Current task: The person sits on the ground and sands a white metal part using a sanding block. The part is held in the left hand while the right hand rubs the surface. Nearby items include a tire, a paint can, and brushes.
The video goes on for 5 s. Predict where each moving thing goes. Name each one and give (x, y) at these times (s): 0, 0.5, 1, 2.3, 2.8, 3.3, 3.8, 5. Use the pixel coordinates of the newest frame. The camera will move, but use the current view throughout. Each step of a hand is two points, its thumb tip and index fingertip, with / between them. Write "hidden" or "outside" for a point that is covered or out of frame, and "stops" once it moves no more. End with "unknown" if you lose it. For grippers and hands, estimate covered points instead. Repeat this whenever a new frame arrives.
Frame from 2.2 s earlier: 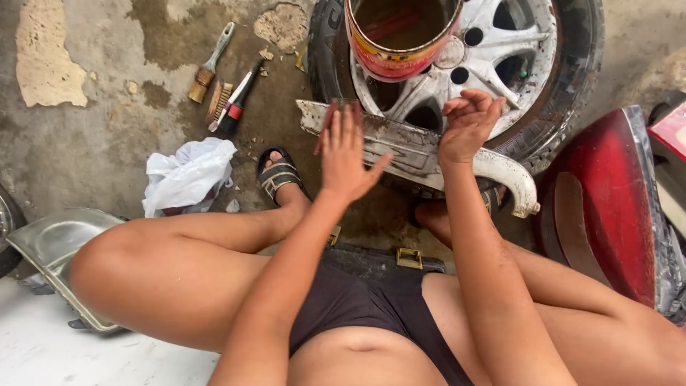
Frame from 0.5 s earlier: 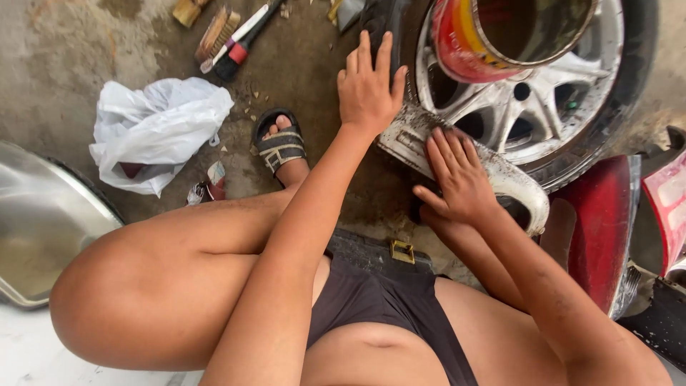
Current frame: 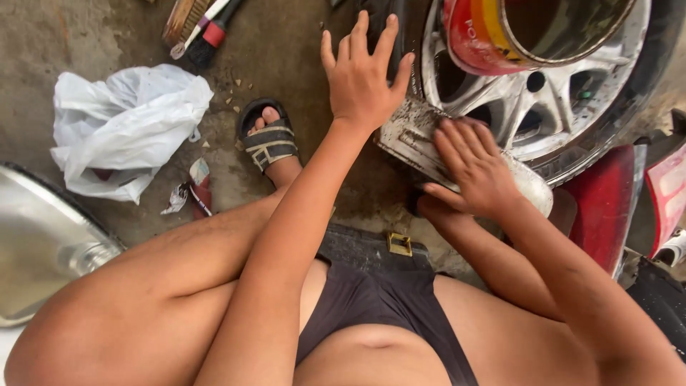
dark sanding block: (459, 133) (452, 118) (440, 97) (495, 135) (484, 130) (485, 126) (469, 115) (477, 135)
left hand: (409, 53)/(395, 18) (402, 48)/(392, 22) (400, 40)/(396, 20) (370, 34)/(382, 16) (370, 39)/(381, 17) (362, 38)/(376, 14) (359, 44)/(373, 16) (365, 33)/(372, 12)
right hand: (427, 190)/(436, 132) (412, 172)/(425, 114) (392, 153)/(420, 90) (445, 171)/(487, 121) (428, 167)/(469, 113) (430, 161)/(468, 108) (416, 147)/(451, 98) (435, 183)/(453, 129)

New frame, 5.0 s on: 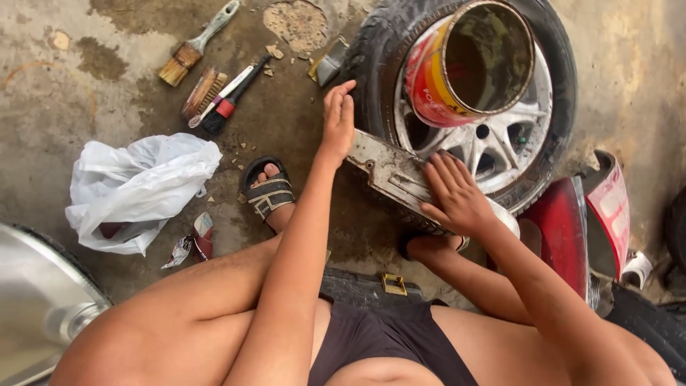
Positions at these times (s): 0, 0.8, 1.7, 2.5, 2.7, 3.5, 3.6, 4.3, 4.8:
white metal chain guard: (418, 186) (420, 187) (435, 191) (431, 195) (429, 186) (427, 186) (431, 189) (437, 190) (438, 194)
dark sanding block: (445, 167) (441, 179) (415, 168) (379, 141) (410, 165) (381, 155) (359, 138) (375, 149) (368, 144)
left hand: (349, 98)/(353, 84) (357, 121)/(347, 117) (333, 125)/(325, 128) (328, 120)/(346, 147) (326, 112)/(349, 142) (316, 109)/(356, 147) (310, 113)/(357, 141) (321, 116)/(360, 143) (324, 115)/(359, 144)
right hand: (418, 210)/(426, 164) (419, 213)/(422, 178) (368, 204)/(384, 161) (338, 182)/(350, 133) (375, 208)/(387, 159) (349, 203)/(361, 151) (322, 189)/(332, 136) (338, 195)/(349, 143) (328, 194)/(343, 139)

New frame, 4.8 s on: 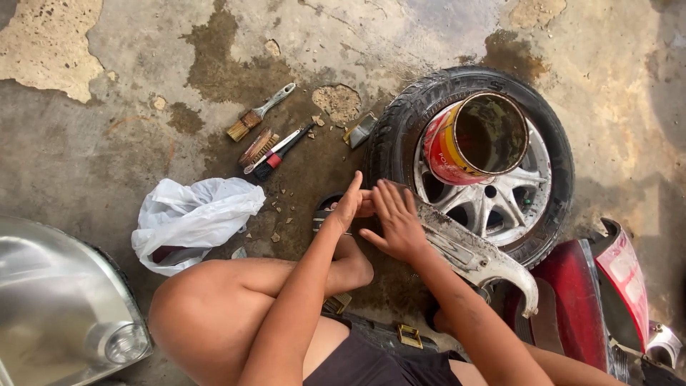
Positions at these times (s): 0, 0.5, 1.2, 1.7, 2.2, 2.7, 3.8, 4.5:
dark sanding block: (394, 194) (423, 216) (401, 195) (423, 215) (446, 223) (434, 222) (394, 188) (401, 188)
right hand: (357, 235)/(373, 189) (382, 251)/(403, 206) (366, 234)/(377, 192) (385, 250)/(402, 207) (413, 263)/(427, 220) (405, 267)/(415, 219) (360, 230)/(371, 184) (366, 225)/(379, 181)

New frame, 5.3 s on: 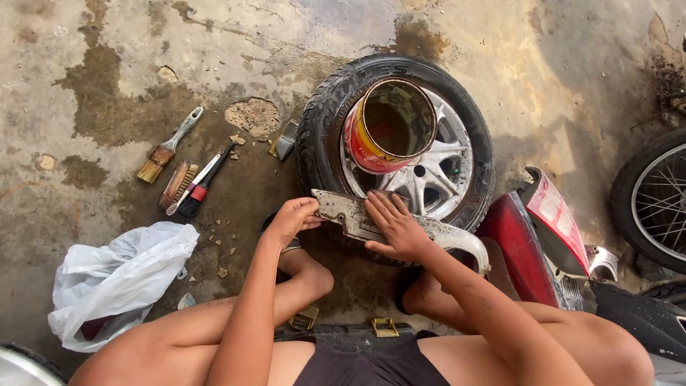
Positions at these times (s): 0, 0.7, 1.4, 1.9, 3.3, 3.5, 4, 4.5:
white metal chain guard: (399, 227) (404, 228) (404, 228) (397, 228) (406, 231) (407, 229) (401, 221) (386, 220)
dark sanding block: (387, 204) (380, 208) (363, 197) (387, 205) (356, 200) (335, 189) (341, 188) (381, 200)
left hand: (318, 203)/(321, 203) (323, 220)/(317, 203) (327, 217)/(318, 200) (332, 219)/(325, 204) (326, 217)/(321, 203) (327, 212)/(324, 199) (335, 210)/(331, 197) (337, 208)/(334, 195)
right hand: (361, 247)/(363, 201) (353, 254)/(354, 207) (340, 244)/(342, 196) (366, 249)/(367, 203) (329, 243)/(335, 196) (312, 230)/(315, 187) (319, 231)/(320, 185) (365, 238)/(373, 192)

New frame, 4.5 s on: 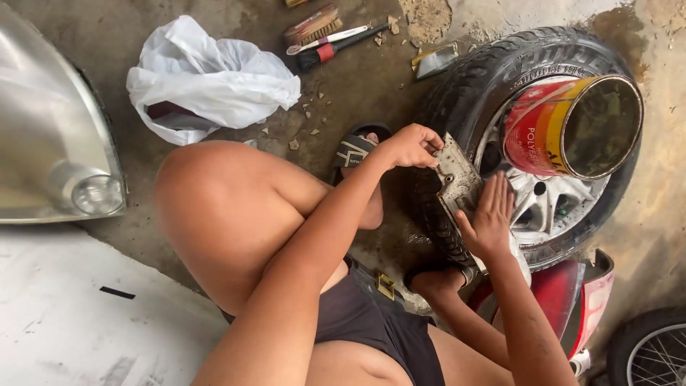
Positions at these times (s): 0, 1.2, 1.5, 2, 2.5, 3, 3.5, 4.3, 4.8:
white metal chain guard: (476, 209) (480, 212) (490, 219) (490, 226) (484, 219) (489, 222) (487, 220) (487, 212) (493, 219)
dark sanding block: (496, 190) (503, 205) (470, 147) (491, 188) (500, 214) (485, 194) (471, 153) (492, 194) (478, 162)
right hand: (453, 211)/(492, 176) (452, 228)/(484, 191) (417, 164)/(451, 128) (437, 203)/(470, 168) (452, 234)/(477, 198) (433, 215)/(463, 176) (422, 172)/(448, 133) (458, 214)/(471, 182) (447, 178)/(458, 146)

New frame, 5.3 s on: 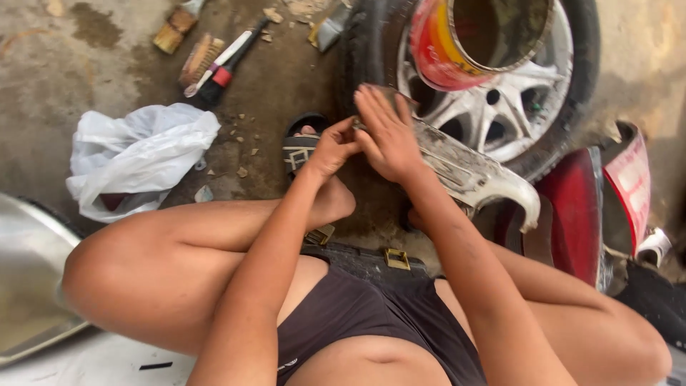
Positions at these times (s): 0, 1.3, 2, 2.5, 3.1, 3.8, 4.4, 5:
white metal chain guard: (448, 163) (449, 167) (447, 166) (440, 158) (443, 168) (442, 168) (438, 158) (429, 150)
dark sanding block: (384, 103) (411, 110) (429, 119) (471, 134) (385, 107) (379, 95) (442, 124) (467, 130)
left hand: (371, 142)/(364, 113) (378, 144)/(375, 125) (368, 143)/(367, 121) (367, 143)/(368, 124) (366, 146)/(364, 125) (373, 146)/(370, 108) (379, 124)/(361, 137) (378, 135)/(362, 114)
right hand: (356, 133)/(357, 95) (369, 135)/(390, 93) (373, 142)/(407, 102) (428, 150)/(451, 116) (335, 144)/(353, 94) (334, 132)/(348, 84) (403, 146)/(427, 108) (437, 153)/(463, 117)

